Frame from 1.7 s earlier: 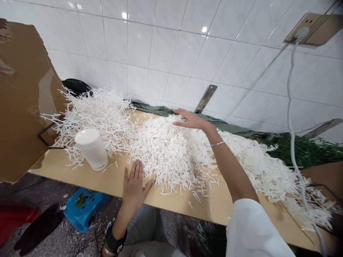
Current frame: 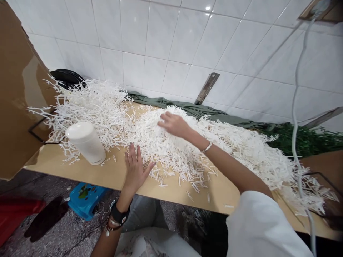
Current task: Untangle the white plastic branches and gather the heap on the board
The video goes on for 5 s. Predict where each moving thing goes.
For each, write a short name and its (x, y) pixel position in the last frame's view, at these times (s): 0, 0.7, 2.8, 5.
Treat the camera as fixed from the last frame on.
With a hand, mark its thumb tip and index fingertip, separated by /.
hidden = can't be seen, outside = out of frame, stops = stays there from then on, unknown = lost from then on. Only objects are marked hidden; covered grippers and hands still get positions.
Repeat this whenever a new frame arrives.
right hand: (165, 121)/(158, 127) (176, 117)/(178, 105) (191, 121)/(183, 99) (190, 113)/(192, 112)

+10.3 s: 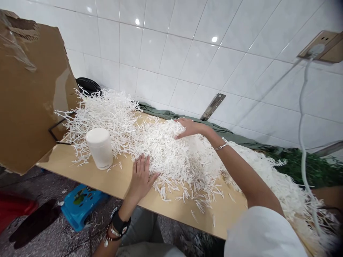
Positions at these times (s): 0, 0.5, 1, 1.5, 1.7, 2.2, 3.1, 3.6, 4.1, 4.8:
heap of short white plastic twigs: (166, 152) (172, 152) (172, 150) (171, 151) (171, 151) (169, 152) (172, 152) (173, 152) (174, 152) (179, 152)
right hand: (176, 138)/(175, 119) (149, 151)/(137, 134) (141, 145)/(138, 125) (141, 151)/(138, 130) (140, 149)/(135, 134) (150, 125)/(145, 115) (179, 126)/(177, 114) (180, 129)/(178, 115) (183, 129)/(183, 114) (239, 160)/(238, 161)

